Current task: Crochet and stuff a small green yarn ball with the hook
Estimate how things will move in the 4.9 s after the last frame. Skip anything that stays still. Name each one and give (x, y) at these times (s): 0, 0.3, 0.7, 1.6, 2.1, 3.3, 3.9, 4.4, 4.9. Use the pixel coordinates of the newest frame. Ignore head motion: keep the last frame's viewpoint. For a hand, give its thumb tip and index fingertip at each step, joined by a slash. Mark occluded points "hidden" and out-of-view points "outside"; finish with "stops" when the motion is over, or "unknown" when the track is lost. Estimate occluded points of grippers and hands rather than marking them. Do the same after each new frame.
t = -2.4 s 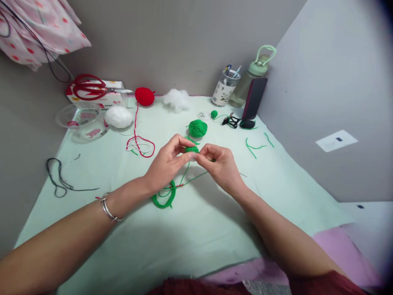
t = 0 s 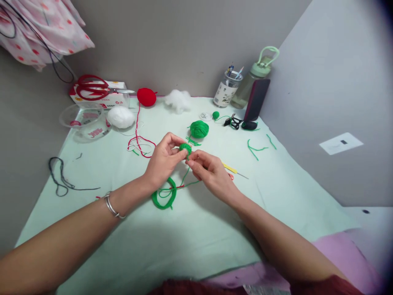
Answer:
small green crocheted ball: (185, 149) (183, 137) (183, 155) (177, 165) (181, 167) (182, 165) (182, 166) (184, 171) (176, 161)
yellow-handled crochet hook: (231, 169) (231, 169) (218, 163) (207, 193) (208, 191) (208, 187) (209, 187) (210, 199) (212, 214)
left hand: (191, 150)/(183, 145) (191, 140)/(189, 133) (189, 157)/(186, 150) (183, 168)/(176, 164) (185, 170)/(181, 166) (188, 169)/(182, 163) (188, 169)/(184, 167) (188, 172)/(185, 171) (180, 161)/(174, 157)
right hand: (187, 159)/(190, 166) (220, 148)/(215, 148) (224, 162)/(220, 165) (188, 176)/(184, 188) (188, 174)/(192, 181) (191, 174)/(195, 183) (191, 171)/(194, 182) (188, 188)/(190, 196) (187, 199)/(188, 211)

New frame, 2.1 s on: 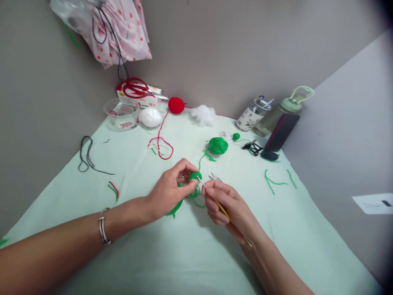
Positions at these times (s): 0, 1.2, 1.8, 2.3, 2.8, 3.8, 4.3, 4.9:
small green crocheted ball: (195, 177) (196, 175) (197, 177) (198, 182) (193, 169) (196, 177) (195, 179) (198, 180)
yellow-handled crochet hook: (222, 210) (222, 206) (223, 205) (222, 220) (221, 236) (223, 214) (224, 209) (202, 189)
left hand: (199, 181)/(196, 176) (202, 181)/(197, 174) (203, 181)/(199, 177) (203, 184)/(199, 181) (196, 171)/(191, 165) (203, 180)/(197, 175) (199, 184)/(199, 177) (199, 185)/(199, 181)
right hand: (203, 186)/(204, 194) (206, 187)/(207, 197) (208, 183)/(207, 196) (199, 200)/(199, 209) (199, 210)/(196, 225) (206, 185)/(200, 195) (205, 187)/(203, 198) (200, 191)/(201, 205)

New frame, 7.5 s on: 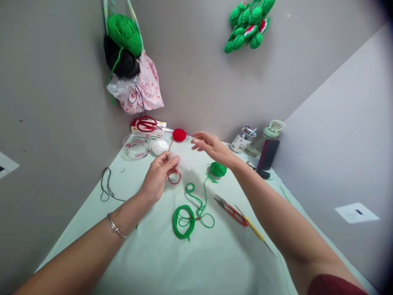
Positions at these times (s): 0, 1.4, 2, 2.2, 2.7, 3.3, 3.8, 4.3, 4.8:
small green crocheted ball: (190, 188) (190, 189) (206, 192) (200, 185) (207, 192) (211, 196) (210, 188) (203, 184) (204, 185)
small tuft of white stuffing: (178, 161) (179, 175) (194, 190) (188, 182) (196, 190) (200, 190) (202, 194) (197, 191) (194, 191)
left hand: (183, 158)/(175, 162) (184, 174)/(181, 174) (208, 194)/(203, 189) (203, 188)/(196, 182) (209, 196)/(205, 188) (204, 186)/(197, 179) (208, 193)/(207, 183) (202, 190)/(203, 181) (199, 190)/(199, 188)
right hand: (194, 142)/(191, 139) (188, 195)/(187, 184) (204, 201)/(205, 185) (206, 198)/(207, 208) (203, 198)/(201, 195) (207, 190)/(206, 196) (208, 193)/(206, 194) (204, 198)/(200, 188) (202, 200)/(200, 205)

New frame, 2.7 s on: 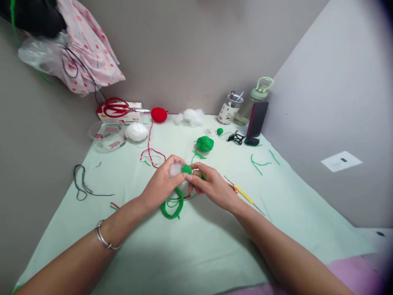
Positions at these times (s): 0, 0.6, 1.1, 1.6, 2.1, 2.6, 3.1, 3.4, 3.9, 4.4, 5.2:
small green crocheted ball: (187, 170) (192, 173) (190, 165) (182, 162) (183, 163) (185, 164) (187, 164) (189, 164) (186, 167) (185, 169) (183, 172)
small tuft of white stuffing: (176, 170) (179, 169) (184, 172) (178, 171) (176, 171) (179, 172) (182, 174) (188, 176) (183, 176) (184, 178) (181, 186)
left hand: (190, 173)/(186, 166) (183, 164)/(175, 159) (189, 170)/(189, 160) (183, 168)/(184, 159) (180, 170)/(180, 167) (182, 169)/(184, 164) (187, 171)/(180, 168) (185, 165)/(186, 173) (189, 170)/(186, 164) (183, 170)/(180, 169) (184, 171)/(178, 171)
right hand: (182, 177)/(184, 173) (186, 168)/(189, 174) (189, 171)/(188, 172) (186, 176)/(182, 167) (185, 179)/(185, 184) (187, 167)/(189, 176) (187, 172)/(190, 184) (191, 173)/(197, 182) (187, 175)/(190, 185) (188, 173)/(196, 184) (183, 177)/(193, 187)

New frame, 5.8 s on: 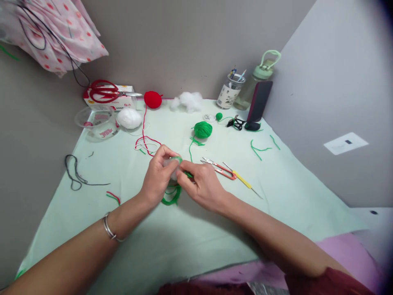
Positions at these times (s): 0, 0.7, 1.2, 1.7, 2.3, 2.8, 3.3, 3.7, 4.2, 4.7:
small green crocheted ball: (177, 161) (182, 153) (178, 160) (181, 155) (183, 156) (177, 160) (179, 157) (178, 160) (177, 160) (181, 156)
small tuft of white stuffing: (173, 169) (190, 162) (176, 173) (183, 167) (181, 167) (175, 173) (183, 165) (175, 168) (175, 171) (179, 161)
left hand: (182, 160)/(176, 159) (187, 156)/(185, 151) (183, 160)/(180, 157) (187, 158)/(181, 155) (181, 154)/(179, 156) (183, 159)/(177, 157) (186, 157)/(179, 155) (181, 161)/(175, 158) (183, 160)/(176, 156) (180, 152)/(179, 154)
right hand: (179, 171)/(188, 180) (187, 152)/(200, 166) (179, 168)/(189, 179) (184, 161)/(194, 172) (182, 159)/(193, 171) (181, 171)/(189, 179) (185, 159)/(190, 171) (178, 169)/(185, 178) (179, 168)/(180, 178) (179, 157)/(189, 170)

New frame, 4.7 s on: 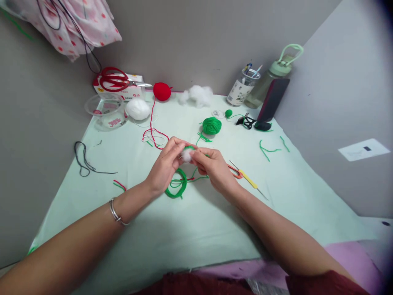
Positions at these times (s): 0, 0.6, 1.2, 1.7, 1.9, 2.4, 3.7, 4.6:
small green crocheted ball: (190, 150) (187, 153) (184, 155) (188, 149) (188, 152) (184, 151) stops
left hand: (190, 146)/(188, 148) (191, 152)/(183, 151) (189, 155)/(184, 151) (193, 153)/(189, 149) (195, 153)/(188, 149) (191, 152)/(181, 149) stops
right hand: (188, 152)/(197, 165) (186, 157)/(196, 168) (185, 165)/(192, 175) (189, 149)/(200, 165) (190, 153)/(195, 168) (188, 154)/(190, 164) (184, 165)/(182, 170) (188, 162)/(189, 171)

